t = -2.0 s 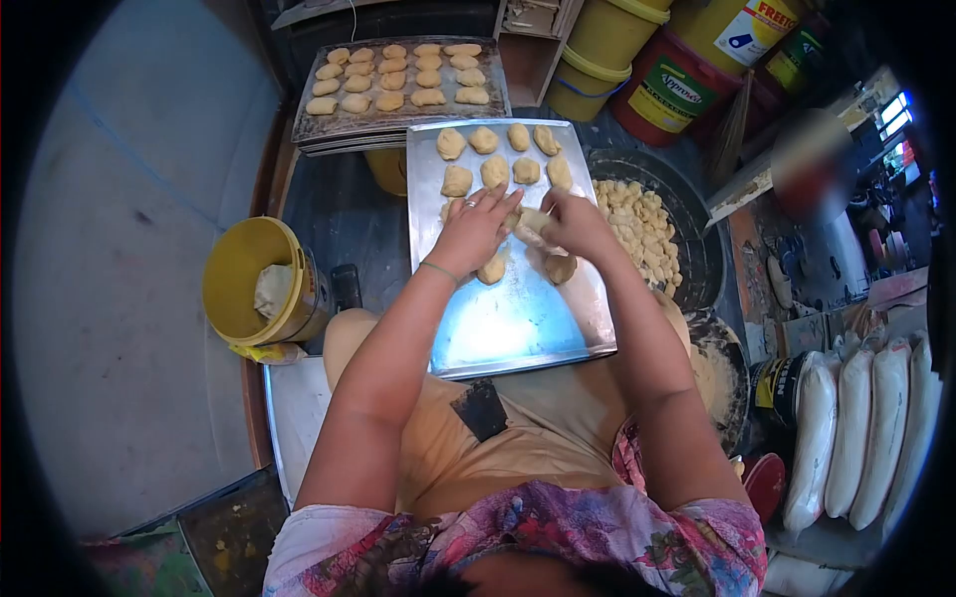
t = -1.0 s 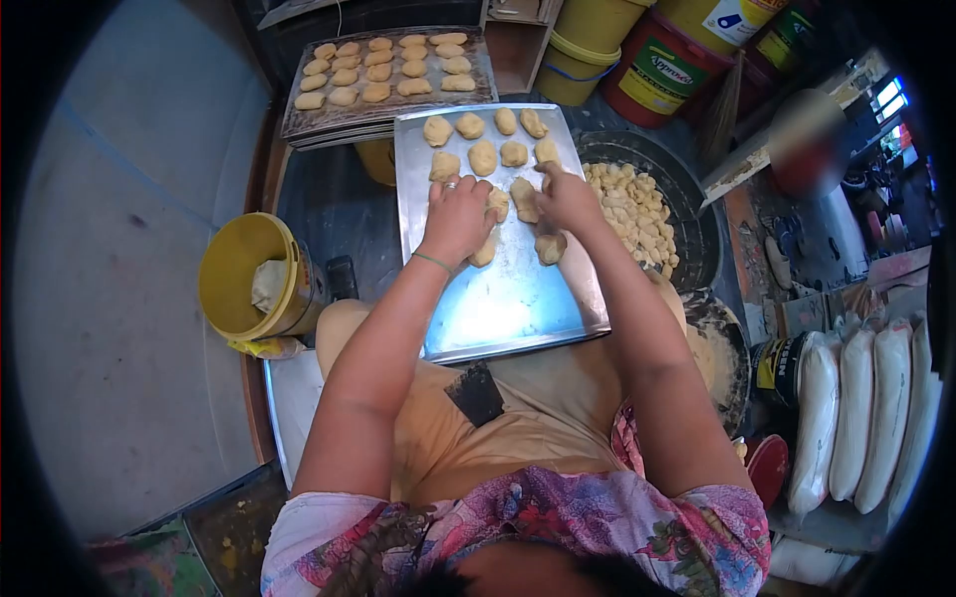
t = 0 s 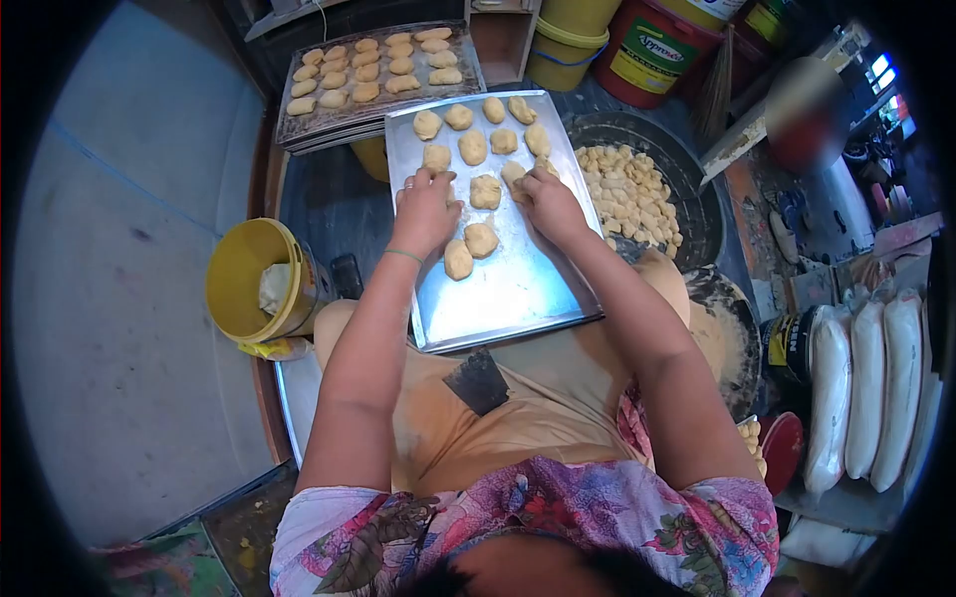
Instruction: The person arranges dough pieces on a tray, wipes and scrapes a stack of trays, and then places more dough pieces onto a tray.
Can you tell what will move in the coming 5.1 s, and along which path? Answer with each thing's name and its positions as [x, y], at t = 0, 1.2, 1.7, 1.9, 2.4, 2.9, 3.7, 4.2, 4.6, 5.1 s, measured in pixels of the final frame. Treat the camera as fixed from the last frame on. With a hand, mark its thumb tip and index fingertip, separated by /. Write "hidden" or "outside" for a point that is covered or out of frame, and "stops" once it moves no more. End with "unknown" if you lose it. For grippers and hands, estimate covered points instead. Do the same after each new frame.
dough piece: hidden hidden hidden hidden hidden hidden [554, 246] [539, 260] [524, 274] [464, 294]
dough piece: hidden hidden hidden hidden hidden hidden [558, 260] [569, 263] [542, 293] [518, 283]
left hand: [456, 202]/[448, 177] [611, 217]/[615, 204] [631, 212]/[632, 203] [629, 215]/[630, 206] [632, 218]/[631, 209] [629, 218]/[629, 210] [537, 251]/[528, 227] [532, 244]/[535, 225] [534, 283]/[522, 261] [463, 297]/[451, 278]
right hand: [520, 203]/[521, 190] [666, 200]/[664, 184] [624, 252]/[634, 223] [607, 247]/[615, 214] [606, 248]/[596, 227] [563, 249]/[560, 228] [553, 254]/[546, 218] [570, 264]/[556, 222] [532, 282]/[527, 259] [519, 288]/[504, 267]

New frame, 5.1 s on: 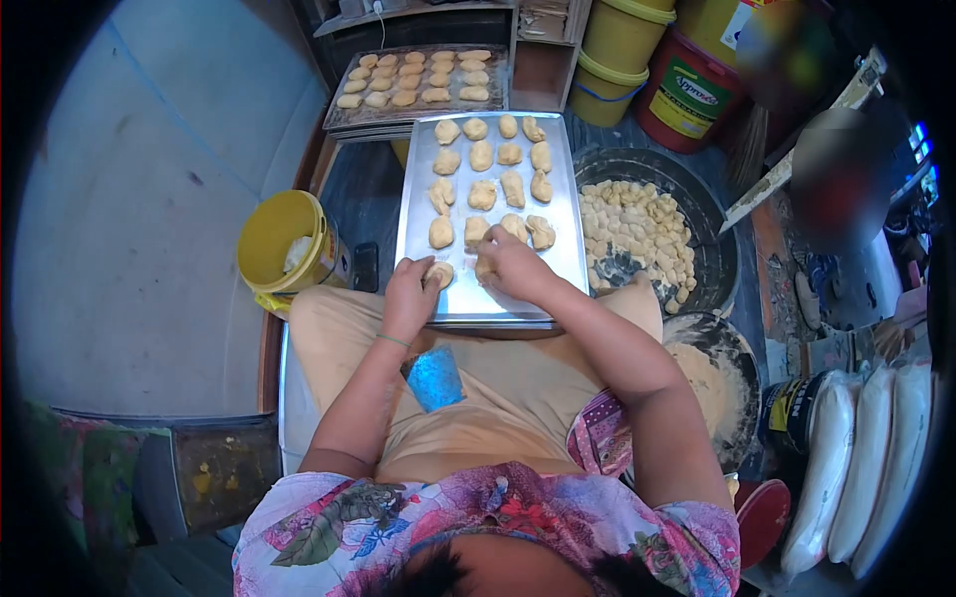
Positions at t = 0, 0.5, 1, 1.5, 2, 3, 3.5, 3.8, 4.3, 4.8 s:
dough piece: hidden hidden hidden hidden [625, 173] [516, 280] stops
dough piece: hidden hidden hidden hidden [627, 192] [539, 275] stops
left hand: [437, 276]/[431, 258] [440, 280]/[434, 272] [480, 279]/[481, 261] [489, 268]/[492, 245] [480, 271]/[481, 256] [517, 294]/[521, 267] [515, 246]/[514, 225] [508, 236]/[511, 209] [485, 208]/[495, 185] [520, 202]/[521, 183]
right hand: [487, 276]/[476, 255] [475, 289]/[472, 271] [599, 181]/[605, 169] [586, 283]/[597, 281] [628, 172]/[629, 174] [540, 274]/[551, 262] [534, 233]/[545, 219] [540, 226]/[551, 214] [541, 207]/[546, 198] [540, 197]/[538, 178]

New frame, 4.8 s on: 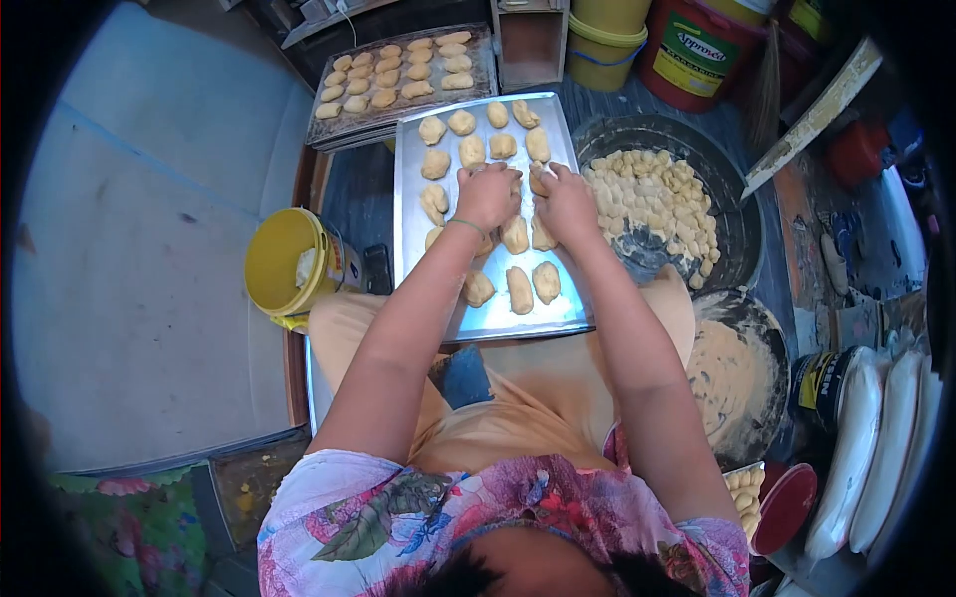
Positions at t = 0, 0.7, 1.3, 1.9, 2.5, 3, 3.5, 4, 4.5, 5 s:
metal baking tray: [321, 406] [321, 406] [321, 406] [321, 406] [321, 406] [321, 406] [349, 396] [328, 411] [249, 462] [174, 358]
left hand: [519, 200]/[518, 178] [423, 172]/[414, 156] [439, 180]/[434, 162] [438, 212]/[438, 192] [402, 280]/[391, 254] [324, 414]/[316, 412] [381, 445]/[387, 456] [354, 455]/[370, 452] [243, 492]/[249, 487] [163, 508]/[164, 482]
right hand: [540, 193]/[535, 172] [536, 192]/[534, 167] [537, 186]/[535, 166] [524, 213]/[521, 195] [482, 271]/[470, 255] [318, 430]/[296, 419] [334, 432]/[321, 417] [334, 431]/[323, 418] [385, 388]/[374, 362] [592, 353]/[590, 339]

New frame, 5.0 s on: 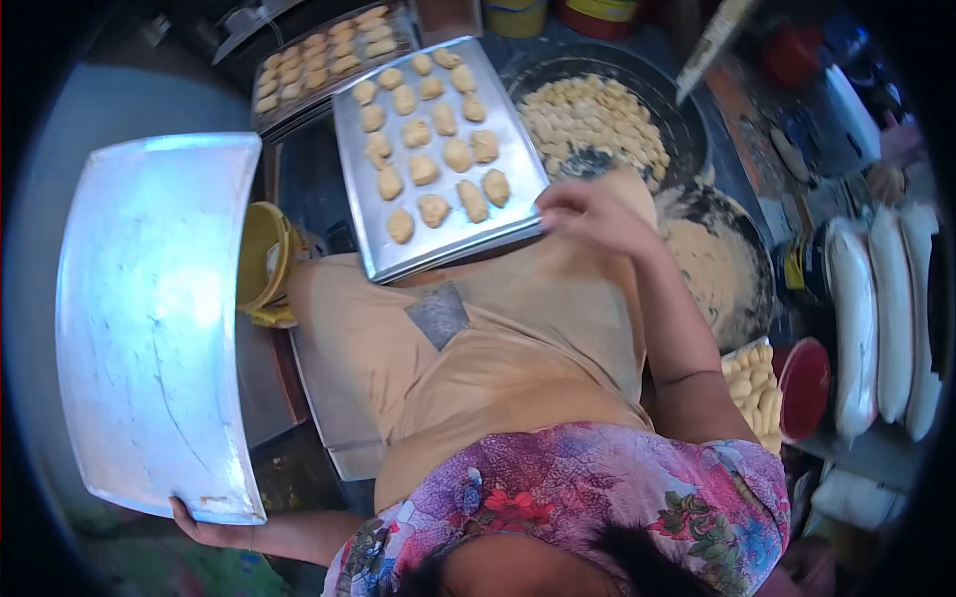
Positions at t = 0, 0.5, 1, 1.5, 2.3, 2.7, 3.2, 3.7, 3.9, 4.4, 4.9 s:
metal baking tray: [157, 321] [371, 112] [489, 88] [557, 68] [612, 198] [612, 192] [596, 173] [607, 187] [606, 197] [628, 216] [609, 45]
pink patterned cloth: hidden hidden hidden hidden [701, 226] [631, 233] [563, 216] [511, 177] [600, 127] [745, 189] [626, 138]
left hand: [169, 503]/[169, 480] [191, 254]/[212, 228] [306, 127]/[323, 122] [412, 77]/[422, 78] [570, 262]/[606, 245] [549, 298]/[587, 273] [536, 296]/[569, 279] [556, 319]/[589, 298] [550, 324]/[578, 304] [589, 314]/[621, 292] [460, 196]/[467, 132]
right hand: [546, 219]/[542, 211] [611, 282]/[609, 280] [583, 308]/[585, 306] [576, 319]/[576, 316] [695, 224]/[685, 219] [626, 264]/[617, 216] [560, 216]/[562, 166] [501, 177]/[482, 159] [594, 127]/[581, 115] [727, 203]/[709, 204] [647, 120]/[632, 105]

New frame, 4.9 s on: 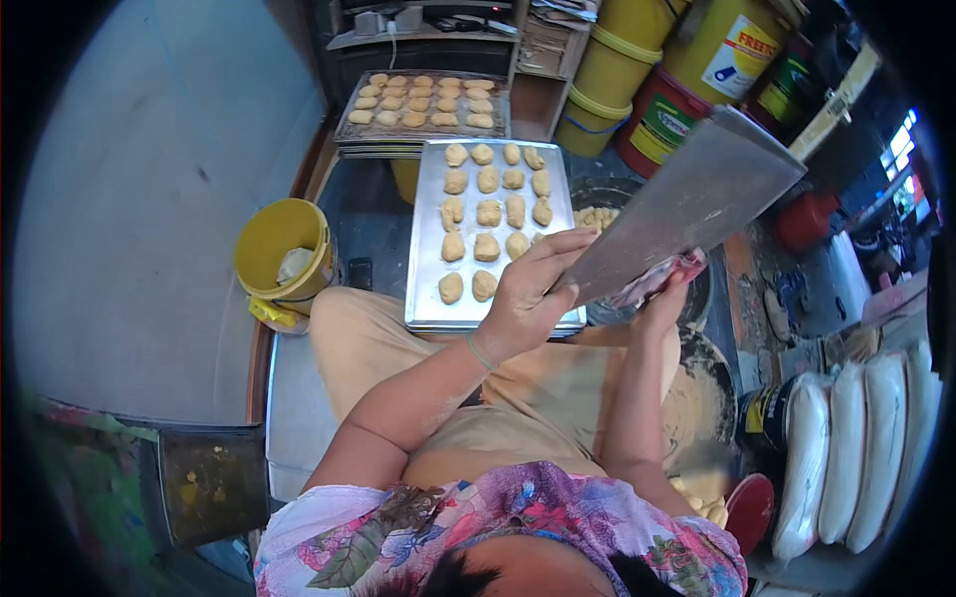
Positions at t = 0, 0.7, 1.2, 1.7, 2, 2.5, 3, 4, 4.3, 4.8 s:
metal baking tray: [680, 206] [515, 200] [490, 228] [488, 231] [489, 233] [485, 233] [488, 232] stops
pink patterned cloth: [657, 279] [614, 212] [575, 226] [630, 320] [469, 365] [469, 365] [469, 365] [463, 368] [473, 379] [401, 364]
metal dough scraper: [444, 376] [444, 376] [444, 376] [444, 376] [444, 376] [448, 387] [559, 347] [626, 396] [527, 315] [478, 215]
left hand: [569, 291]/[602, 249] [404, 283]/[421, 295] [406, 307]/[409, 321] [397, 299]/[402, 309] [400, 299]/[406, 304] [397, 308]/[405, 305] [409, 313]/[400, 294] [511, 374]/[522, 368] [489, 377]/[490, 376] [362, 355]/[360, 325]
right hand: [684, 271]/[675, 256] [605, 202]/[612, 182] [571, 218]/[576, 198] [627, 330]/[628, 290] [468, 410]/[448, 382] [445, 413]/[423, 377] [567, 351]/[545, 314] [637, 398]/[617, 358] [547, 320]/[526, 288] [484, 216]/[477, 203]

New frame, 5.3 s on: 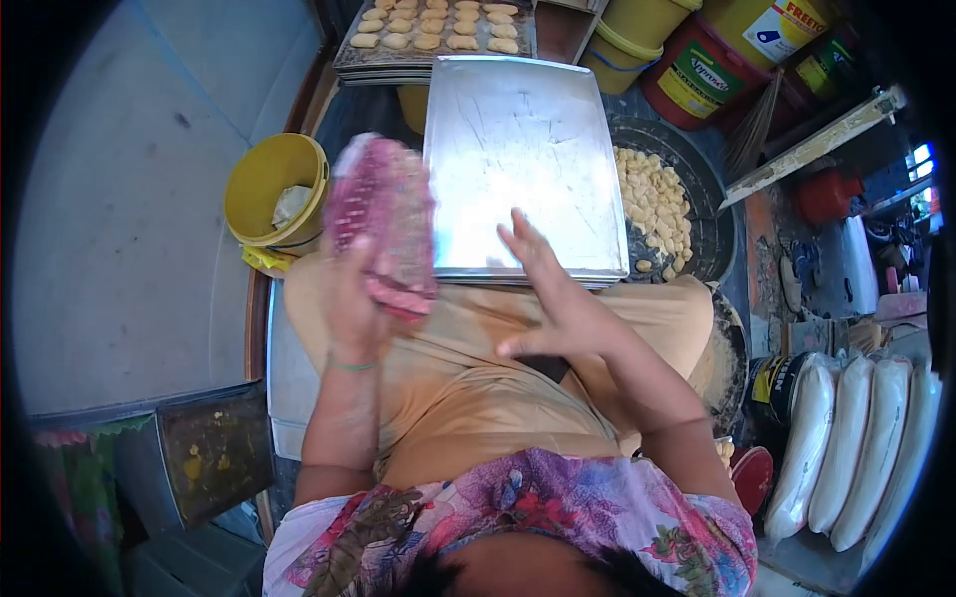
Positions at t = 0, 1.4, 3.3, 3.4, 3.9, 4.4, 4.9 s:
metal baking tray: [523, 164] [519, 164] [527, 164] [530, 162] [523, 167] [528, 170] [546, 168]
pink patterned cloth: [382, 224] [511, 275] [518, 225] [501, 261] [608, 232] [691, 351] [704, 367]
left hand: [366, 240]/[368, 206] [422, 160]/[422, 161] [429, 159]/[417, 149] [429, 158]/[417, 148] [430, 169]/[419, 164] [425, 165]/[420, 159] [426, 163]/[423, 156]
right hand: [498, 334]/[504, 227] [511, 312]/[490, 256] [529, 247]/[527, 221] [515, 267]/[505, 227] [626, 261]/[626, 216] [686, 387]/[702, 330] [613, 213]/[637, 176]

